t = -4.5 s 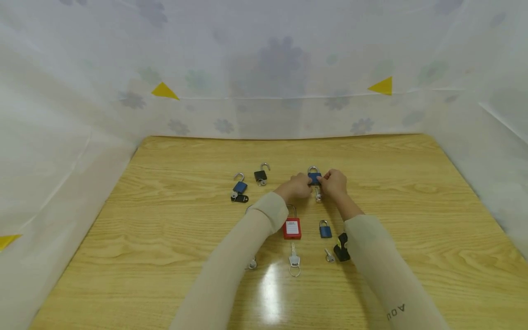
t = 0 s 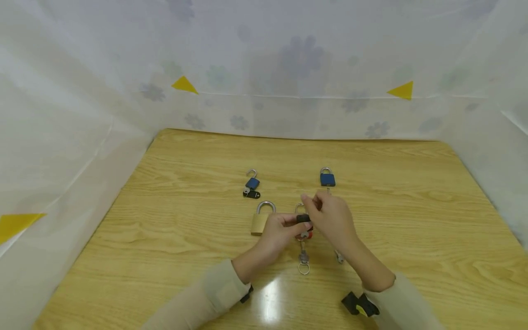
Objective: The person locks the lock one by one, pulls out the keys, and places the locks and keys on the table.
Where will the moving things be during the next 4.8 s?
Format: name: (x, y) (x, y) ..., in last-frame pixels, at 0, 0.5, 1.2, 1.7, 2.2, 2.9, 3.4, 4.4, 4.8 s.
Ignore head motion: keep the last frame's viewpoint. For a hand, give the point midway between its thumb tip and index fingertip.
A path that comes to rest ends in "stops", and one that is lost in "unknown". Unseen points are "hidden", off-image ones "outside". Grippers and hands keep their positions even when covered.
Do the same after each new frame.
small black padlock: (304, 219) (308, 223) (308, 224) (307, 224) (305, 224) (307, 223) (300, 211) (304, 212) (301, 205)
left hand: (314, 222) (315, 225) (315, 225) (314, 223) (312, 225) (315, 224) (307, 210) (313, 211) (308, 204)
right hand: (312, 207) (308, 203) (309, 206) (308, 208) (307, 211) (311, 206) (308, 228) (304, 229) (301, 234)

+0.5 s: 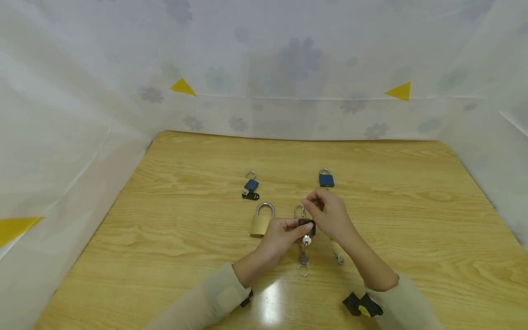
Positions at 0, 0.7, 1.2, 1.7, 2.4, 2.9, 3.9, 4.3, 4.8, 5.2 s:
small black padlock: (307, 225) (307, 225) (306, 225) (304, 226) (306, 224) (298, 212) (303, 213) (300, 207) (290, 202) (281, 203)
small silver key on ring: (307, 240) (305, 240) (303, 239) (302, 240) (305, 240) (301, 228) (303, 229) (299, 231) (299, 228) (308, 195)
left hand: (314, 226) (313, 226) (313, 224) (311, 226) (314, 225) (306, 211) (312, 212) (307, 205) (298, 199) (287, 198)
right hand: (307, 205) (308, 208) (307, 209) (305, 213) (309, 207) (307, 229) (303, 230) (300, 235) (302, 229) (309, 199)

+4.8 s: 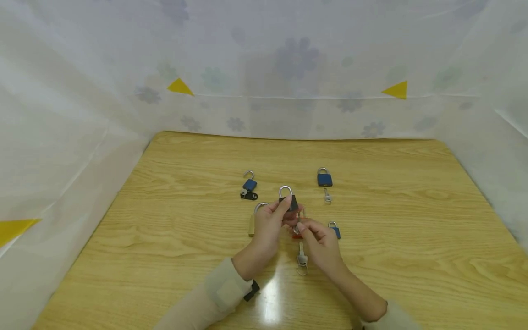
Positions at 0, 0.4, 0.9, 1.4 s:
small black padlock: (288, 202) (279, 202) (277, 205) hidden
small silver key on ring: (298, 227) (306, 195) (298, 192) hidden
left hand: (296, 199) (285, 198) (283, 200) unknown
right hand: (300, 228) (307, 198) (301, 193) unknown

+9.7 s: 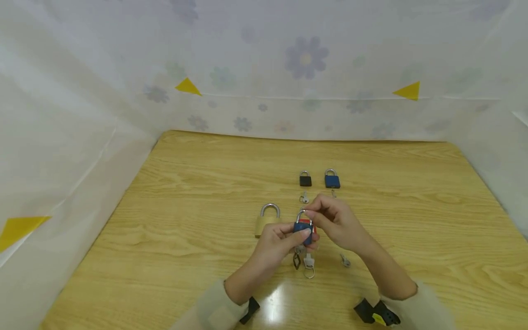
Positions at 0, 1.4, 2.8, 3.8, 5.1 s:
medium blue padlock: (304, 232) (306, 237) (301, 214) (301, 215) (254, 206)
key with black tag: (298, 256) (302, 258) (296, 237) (299, 238) (280, 180)
left hand: (315, 231) (319, 237) (312, 212) (312, 213) (263, 200)
right hand: (309, 216) (313, 225) (302, 234) (304, 236) (284, 179)

